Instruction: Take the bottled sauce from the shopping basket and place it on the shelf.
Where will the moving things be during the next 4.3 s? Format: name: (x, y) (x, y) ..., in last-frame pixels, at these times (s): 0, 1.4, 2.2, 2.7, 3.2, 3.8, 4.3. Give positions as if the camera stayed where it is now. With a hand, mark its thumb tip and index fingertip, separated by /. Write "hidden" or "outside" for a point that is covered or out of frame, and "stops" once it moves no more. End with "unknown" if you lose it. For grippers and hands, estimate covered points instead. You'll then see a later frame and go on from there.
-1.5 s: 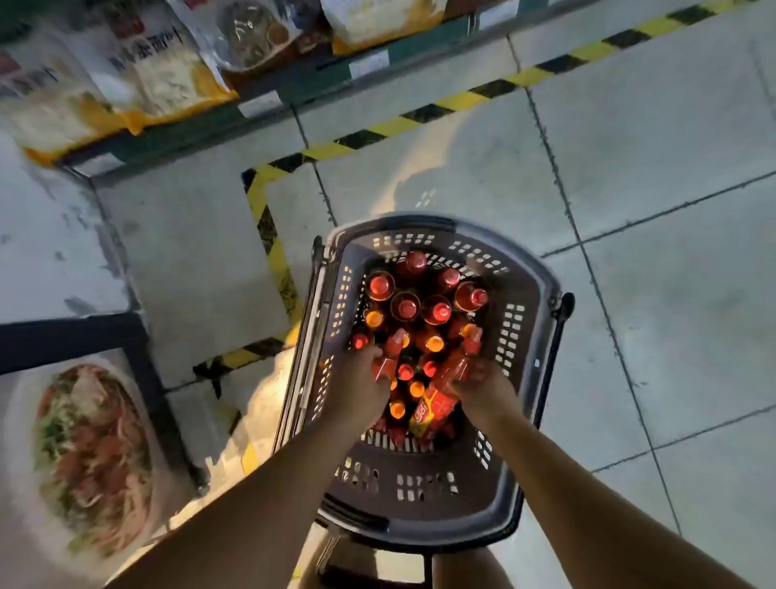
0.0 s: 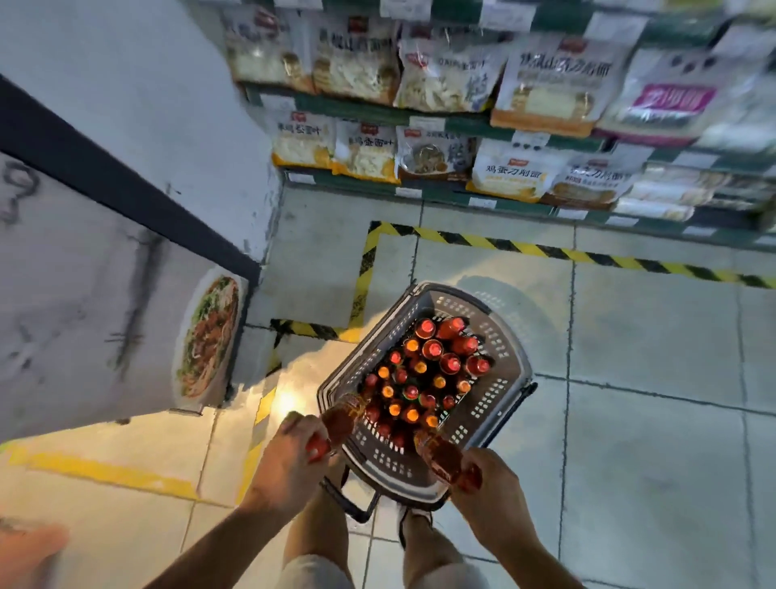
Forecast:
red sauce squeeze bottle: (338, 421) outside outside outside (16, 437) (68, 401) (106, 391)
red sauce squeeze bottle: (440, 455) outside outside outside (81, 435) (101, 416) (119, 407)
left hand: (328, 463)/(328, 446) outside outside outside (18, 443)/(16, 437) (74, 402)/(66, 406) (111, 409)/(101, 396)
right hand: (455, 487)/(464, 483) outside outside (0, 490)/outside (82, 439)/(87, 434) (91, 405)/(108, 404) (114, 419)/(126, 407)

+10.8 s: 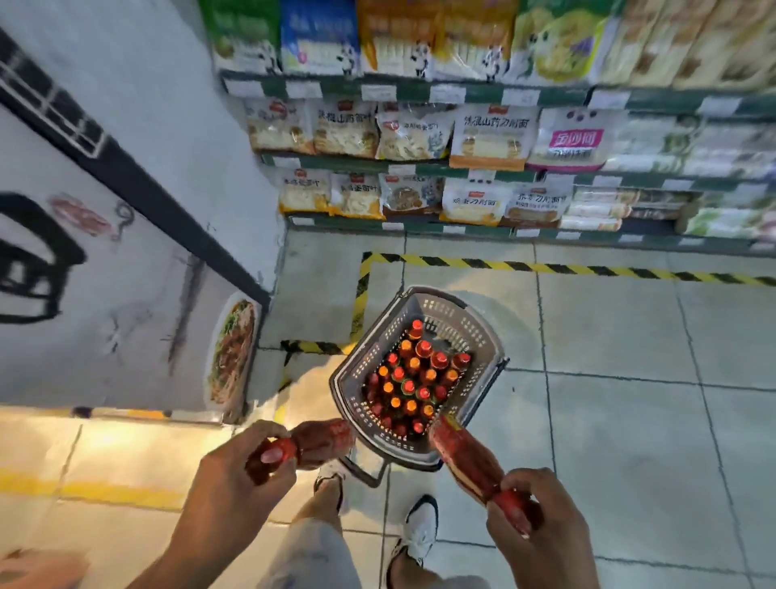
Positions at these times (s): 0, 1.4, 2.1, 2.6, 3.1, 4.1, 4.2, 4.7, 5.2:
red sauce squeeze bottle: (310, 444) outside outside (21, 469) (84, 432) (127, 404) (135, 400) (172, 381) (171, 382)
red sauce squeeze bottle: (470, 461) outside (30, 499) (113, 441) (145, 419) (187, 400) (193, 402) (202, 399) (208, 395)
left hand: (286, 472)/(290, 448) outside outside (23, 462)/(19, 465) (85, 414)/(84, 418) (142, 415)/(131, 406) (150, 411)/(140, 404) (180, 386)/(170, 366) (180, 387)/(174, 369)
right hand: (492, 524)/(500, 493) outside (2, 517)/outside (91, 451)/(87, 445) (124, 424)/(124, 418) (160, 424)/(168, 412) (162, 425)/(174, 412) (173, 421)/(184, 408) (180, 418)/(193, 409)

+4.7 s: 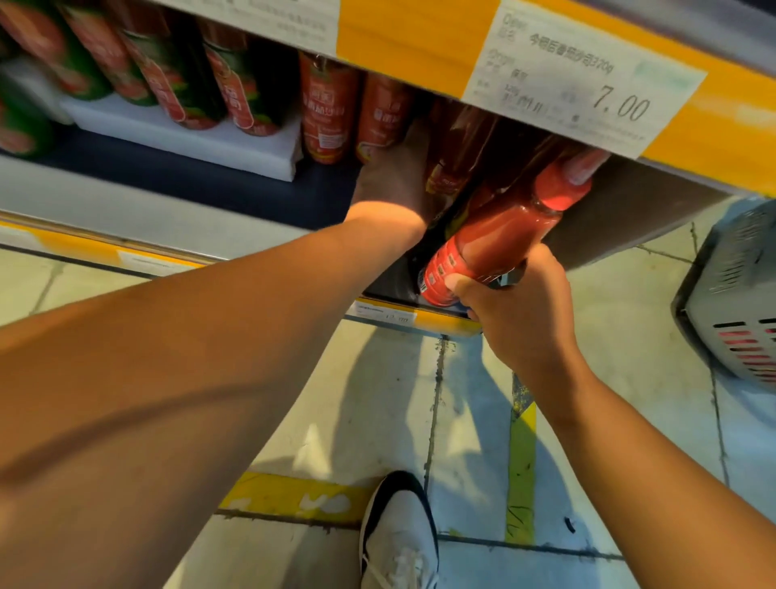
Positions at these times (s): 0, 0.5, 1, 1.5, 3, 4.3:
red sauce squeeze bottle: (456, 155) (458, 156) (440, 181) (440, 181) hidden hidden
red sauce squeeze bottle: (497, 238) (509, 233) (478, 225) (479, 215) hidden hidden
left hand: (443, 190)/(423, 124) (440, 192)/(425, 142) (342, 280)/(349, 246) (318, 310)/(327, 278) unknown
right hand: (450, 274)/(481, 243) (463, 272)/(502, 253) (437, 257)/(475, 261) (439, 238)/(472, 260) unknown

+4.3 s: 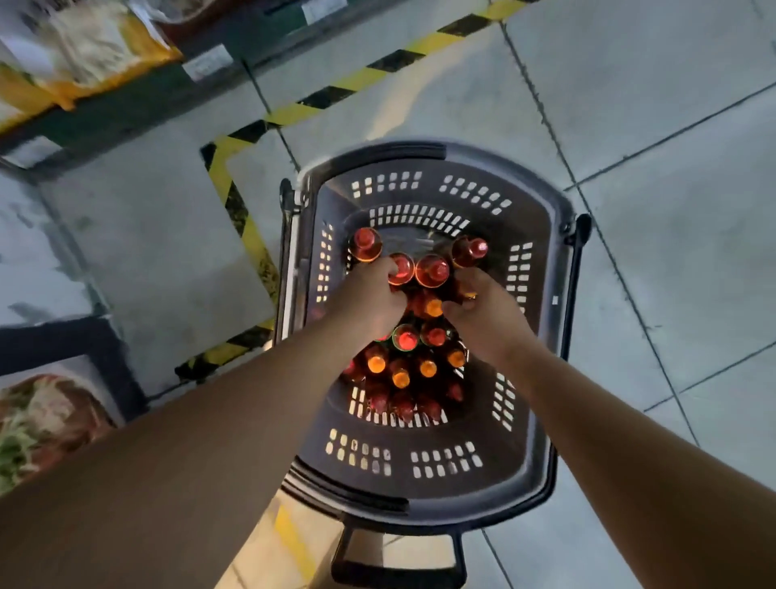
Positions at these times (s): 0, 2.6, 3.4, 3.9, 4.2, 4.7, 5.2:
orange-label sauce bottle: (399, 270) hidden hidden hidden outside outside outside
orange-label sauce bottle: (433, 272) hidden hidden hidden outside outside outside

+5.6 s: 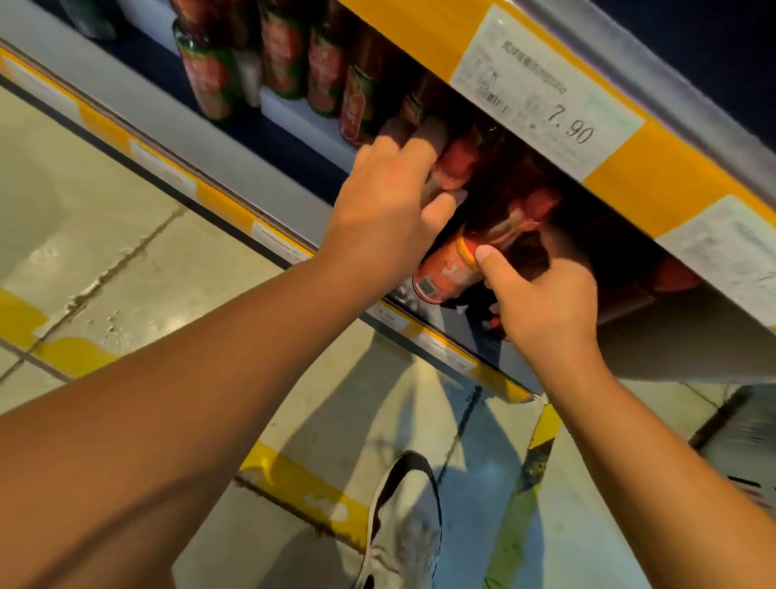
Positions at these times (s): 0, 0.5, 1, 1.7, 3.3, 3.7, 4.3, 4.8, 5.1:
orange-label sauce bottle: (439, 182) (421, 207) (445, 200) (460, 190) hidden hidden hidden hidden hidden
orange-label sauce bottle: (470, 253) (478, 251) (493, 223) (506, 215) hidden hidden hidden hidden hidden
left hand: (455, 188)/(426, 165) (414, 252)/(391, 213) (421, 242)/(407, 236) (443, 263)/(436, 247) unknown
right hand: (483, 240)/(504, 234) (442, 272)/(437, 317) (460, 276)/(472, 269) (450, 298)/(470, 258) unknown

